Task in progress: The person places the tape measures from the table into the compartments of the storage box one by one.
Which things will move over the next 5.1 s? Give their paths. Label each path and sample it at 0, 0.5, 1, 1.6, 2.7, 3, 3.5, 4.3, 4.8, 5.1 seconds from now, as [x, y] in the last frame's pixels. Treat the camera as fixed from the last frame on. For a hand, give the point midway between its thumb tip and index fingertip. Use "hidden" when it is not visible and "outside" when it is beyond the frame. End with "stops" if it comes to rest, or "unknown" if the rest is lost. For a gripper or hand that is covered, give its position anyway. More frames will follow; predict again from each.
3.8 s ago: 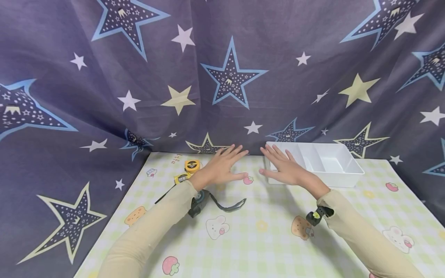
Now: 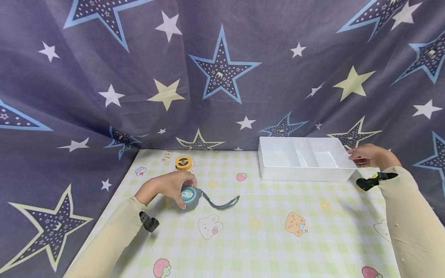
white compartment storage box: hidden hidden hidden [276, 162] [263, 165] stops
gray and teal tape measure: [190, 197] [190, 197] [190, 198] [190, 197] [190, 196] [190, 196] [191, 196] [195, 194] [198, 191] [196, 190]
left hand: [184, 197] [184, 197] [184, 197] [184, 197] [184, 197] [185, 197] [185, 197] [190, 194] [194, 190] [194, 188]

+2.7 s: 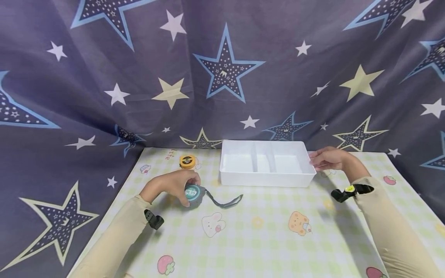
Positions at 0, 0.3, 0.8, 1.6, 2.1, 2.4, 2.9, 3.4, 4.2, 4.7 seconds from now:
gray and teal tape measure: [194, 195] [194, 195] [195, 194] [198, 192] [202, 189] [200, 188] [201, 189] [197, 179] [192, 156] [198, 136]
left hand: [187, 196] [188, 195] [189, 196] [194, 193] [198, 189] [197, 186] [198, 186] [194, 177] [189, 155] [195, 136]

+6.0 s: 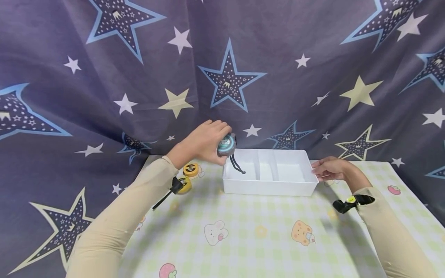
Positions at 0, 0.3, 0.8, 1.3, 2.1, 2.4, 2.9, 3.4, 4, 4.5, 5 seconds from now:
gray and teal tape measure: [226, 144] [232, 148] [236, 152] [240, 154] [244, 157] [245, 157] [245, 158] [246, 161] stops
left hand: [223, 146] [227, 148] [232, 153] [235, 155] [239, 158] [240, 157] [240, 158] [242, 160] stops

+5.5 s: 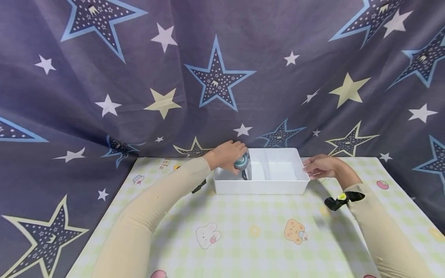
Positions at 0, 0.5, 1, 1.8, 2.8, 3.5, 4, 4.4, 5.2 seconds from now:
gray and teal tape measure: [241, 162] [241, 163] [240, 165] [241, 165] [241, 168] [240, 169] [239, 168] stops
left hand: [236, 161] [236, 162] [236, 163] [236, 163] [236, 166] [235, 167] [235, 167] [234, 163] [220, 151]

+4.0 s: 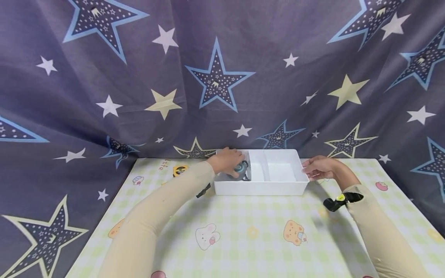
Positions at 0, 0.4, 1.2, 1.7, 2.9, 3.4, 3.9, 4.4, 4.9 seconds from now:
left hand: [234, 167] [234, 164] [220, 152] [197, 157] [176, 182] stops

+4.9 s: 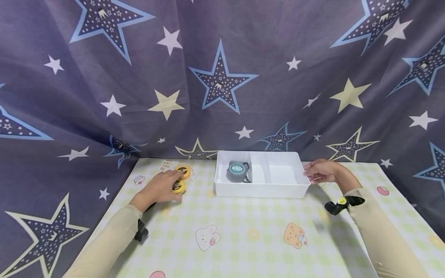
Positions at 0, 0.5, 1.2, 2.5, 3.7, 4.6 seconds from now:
yellow tape measure with black strap: [178, 187] [182, 181] [189, 171] [213, 154] [243, 137] [258, 147]
left hand: [178, 184] [183, 180] [188, 172] [211, 154] [241, 137] [256, 147]

